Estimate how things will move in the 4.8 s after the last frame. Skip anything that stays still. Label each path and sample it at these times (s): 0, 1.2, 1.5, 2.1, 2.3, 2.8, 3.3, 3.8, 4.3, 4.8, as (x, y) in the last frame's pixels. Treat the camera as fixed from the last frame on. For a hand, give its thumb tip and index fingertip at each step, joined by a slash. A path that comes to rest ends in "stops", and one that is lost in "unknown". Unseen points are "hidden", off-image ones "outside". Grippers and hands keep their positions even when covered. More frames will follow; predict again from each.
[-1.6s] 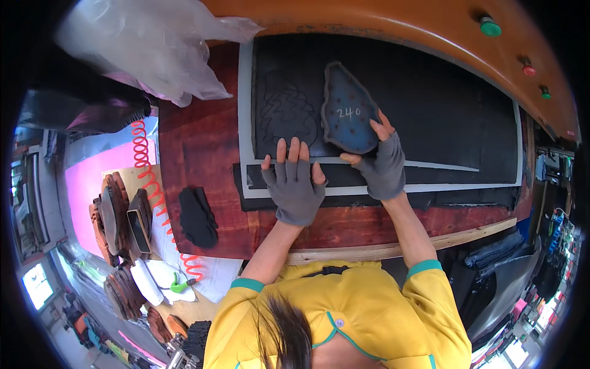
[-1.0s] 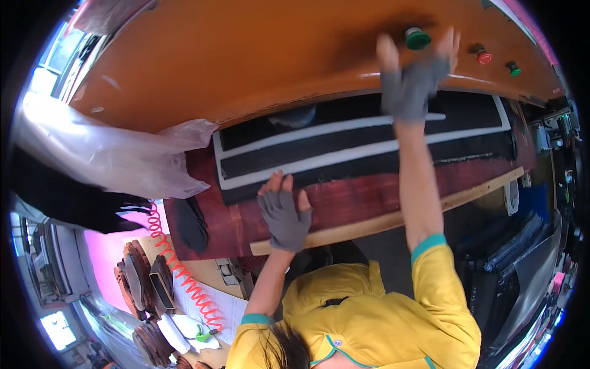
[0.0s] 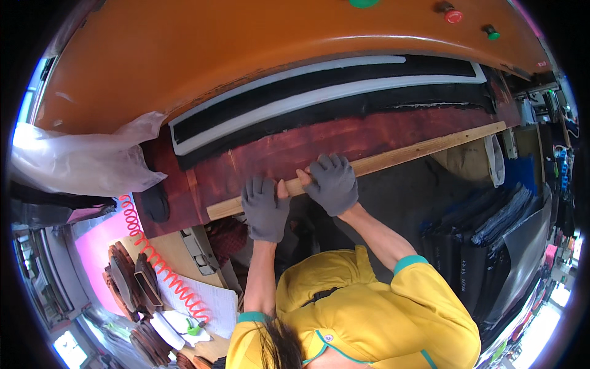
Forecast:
blue cutting die marked 240: (258, 172) (258, 172) (258, 172) (258, 172) (253, 173) (311, 159) (314, 144) (290, 78) hidden hidden
red sliding board with wooden handle: (332, 145) (330, 245) (330, 245) (330, 245) (330, 245) (330, 245) (330, 245) (334, 171) (336, 119) (341, 119)
large black material sheet: (300, 81) (324, 125) (326, 143) (308, 127) stops
left hand: (282, 184)/(275, 185) (197, 206)/(191, 197) (201, 221)/(194, 214) (235, 212)/(218, 200) (248, 200)/(236, 184) (262, 205)/(251, 189) (300, 203)/(291, 186) (282, 162)/(267, 145) (295, 164)/(288, 159) (294, 160)/(286, 159)
right hand: (303, 175)/(313, 174) (413, 128)/(438, 124) (416, 138)/(439, 135) (282, 201)/(283, 149) (260, 199)/(256, 148) (319, 189)/(328, 132) (322, 185)/(337, 145) (295, 82)/(384, 34) (325, 146)/(336, 114) (324, 146)/(335, 145)

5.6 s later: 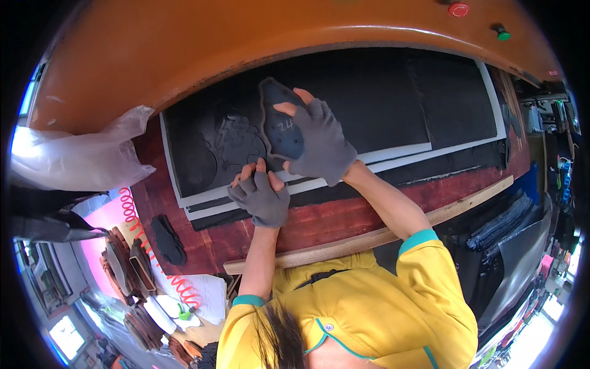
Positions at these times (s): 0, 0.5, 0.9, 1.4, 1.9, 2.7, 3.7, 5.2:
blue cutting die marked 240: (283, 123) (350, 148) (355, 132) (361, 58) (361, 58) (361, 58) (410, 145) hidden
red sliding board with wooden handle: (341, 217) (341, 217) (341, 217) (352, 168) (365, 122) (352, 136) (373, 236) (361, 109)
left hand: (270, 174)/(261, 161) (313, 208)/(310, 187) (320, 189)/(319, 174) (337, 101)/(325, 73) (343, 112)/(326, 82) (317, 175)/(312, 174) (328, 201)/(315, 179) (348, 112)/(327, 75)
right hand: (285, 155)/(282, 99) (354, 175)/(363, 126) (355, 171)/(376, 130) (350, 151)/(366, 123) (338, 143)/(348, 141) (345, 161)/(354, 161) (394, 175)/(407, 121) (358, 120)/(369, 121)

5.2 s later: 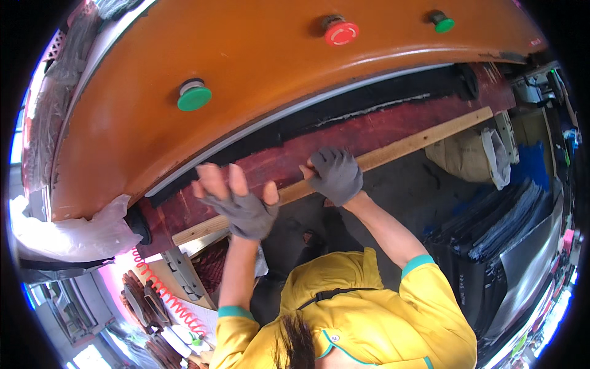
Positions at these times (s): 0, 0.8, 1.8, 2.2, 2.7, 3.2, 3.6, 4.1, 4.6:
blue cutting die marked 240: hidden hidden (329, 195) (411, 150) (431, 147) (432, 160) stops
red sliding board with wooden handle: (323, 145) (269, 157) (336, 248) stops
large black material sheet: (211, 175) (211, 175) (211, 175) (254, 220) (253, 222) (260, 187) stops
stack of black cut pieces: hidden hidden hidden hidden hidden hidden (194, 244) (229, 267) (259, 232)
left hand: (270, 181)/(231, 161) (296, 195)/(283, 187) (324, 229)/(302, 206) (307, 251)/(306, 235) (238, 288)/(226, 287) (233, 280)/(222, 278) (232, 278)/(220, 274) (243, 281)/(242, 274) (258, 275)/(259, 271)
right hand: (307, 167)/(318, 167) (330, 159)/(339, 160) (349, 216)/(338, 152) (416, 180)/(425, 125) (430, 139)/(447, 112) (229, 285)/(216, 276) (193, 236)/(196, 226) (250, 282)/(239, 274) (248, 223)/(239, 206)

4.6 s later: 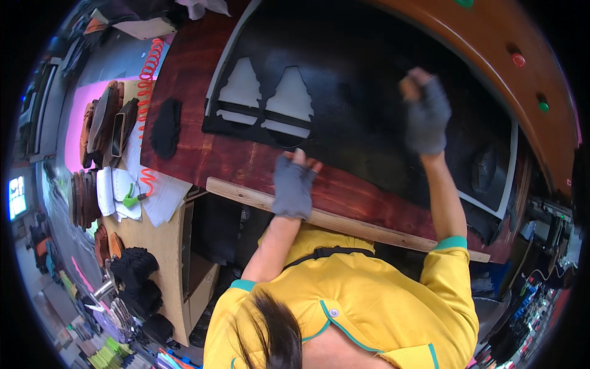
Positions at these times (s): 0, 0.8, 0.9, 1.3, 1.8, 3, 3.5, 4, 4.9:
stack of black cut pieces: (387, 97) (385, 163) (372, 164) (435, 92) (406, 167) (424, 142) (402, 141) (401, 136) (239, 124)
left hand: (297, 151)/(295, 149) (370, 183)/(371, 178) (379, 185)/(383, 181) (362, 179)/(363, 167) (405, 197)/(404, 196) (428, 163)/(410, 118) (401, 148)/(396, 133) (388, 155)/(373, 127) (213, 151)/(213, 136)
right hand: (392, 83)/(396, 67) (397, 163)/(393, 144) (385, 181)/(383, 160) (464, 96)/(475, 85) (417, 199)/(418, 181) (460, 156)/(445, 143) (425, 143)/(416, 132) (432, 130)/(420, 126) (365, 172)/(371, 157)

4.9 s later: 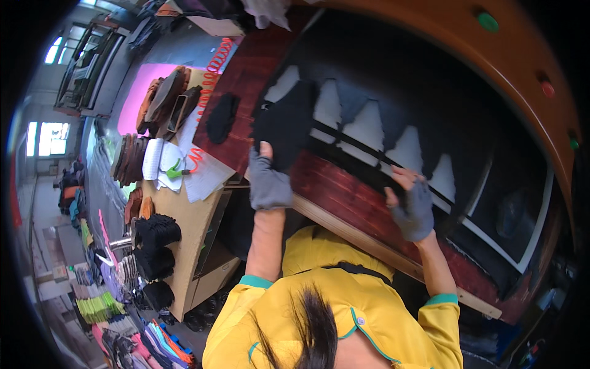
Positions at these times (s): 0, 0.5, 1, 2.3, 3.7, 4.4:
blue cutting die marked 240: (512, 214) (512, 214) (512, 214) (508, 175) (329, 40) hidden
red sliding board with wooden handle: (350, 198) (350, 198) (350, 198) (350, 198) (350, 198) (389, 111)
large black material sheet: (401, 101) (401, 101) (399, 109) (397, 114) (386, 38) (386, 38)
stack of black cut pieces: (286, 125) (226, 115) stops
left hand: (258, 141)/(261, 131) (212, 129)/(204, 132) (266, 118)/(259, 109) (276, 108)/(276, 97) (314, 82)/(314, 56) (351, 114)/(352, 102)
right hand: (390, 190)/(396, 175) (409, 178)/(415, 169) (464, 232)/(467, 240) (499, 191)/(523, 164) (325, 85)/(347, 61) (467, 11)/(520, 23)

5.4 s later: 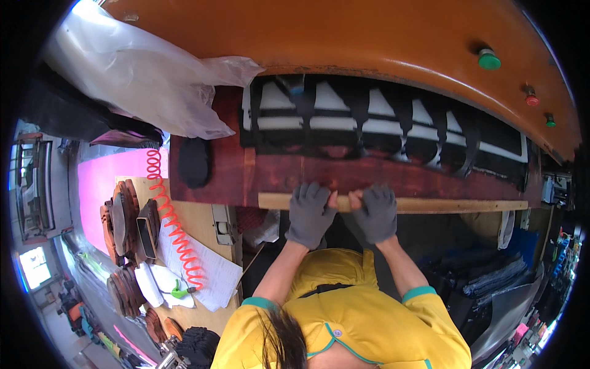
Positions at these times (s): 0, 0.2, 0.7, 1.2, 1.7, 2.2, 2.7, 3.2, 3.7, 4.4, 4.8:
blue cutting die marked 240: (292, 84) (292, 84) (296, 138) (346, 160) (343, 118) (353, 82) (353, 82) (353, 82) (332, 110) (392, 160) (393, 147)
red sliding board with wooden handle: (373, 175) (350, 258) (350, 258) (350, 258) (360, 228) (395, 165) (387, 146) (388, 160) (373, 252) stops
left hand: (334, 194)/(326, 193) (309, 168)/(284, 160) (300, 186)/(261, 166) (314, 202)/(317, 178) (315, 162)/(316, 137) (339, 178)/(337, 166) (338, 164)/(333, 160) (341, 176)/(333, 178) (349, 165)/(309, 130) (348, 206)/(333, 182) (355, 194)/(351, 171)
right hand: (354, 197)/(361, 197) (328, 194)/(339, 177) (307, 167)/(317, 98) (341, 195)/(369, 157) (333, 159)/(369, 130) (452, 47)/(519, 58) (363, 174)/(371, 169) (365, 177)/(372, 179) (326, 142)/(344, 96) (384, 186)/(407, 146) (378, 179)/(405, 161)

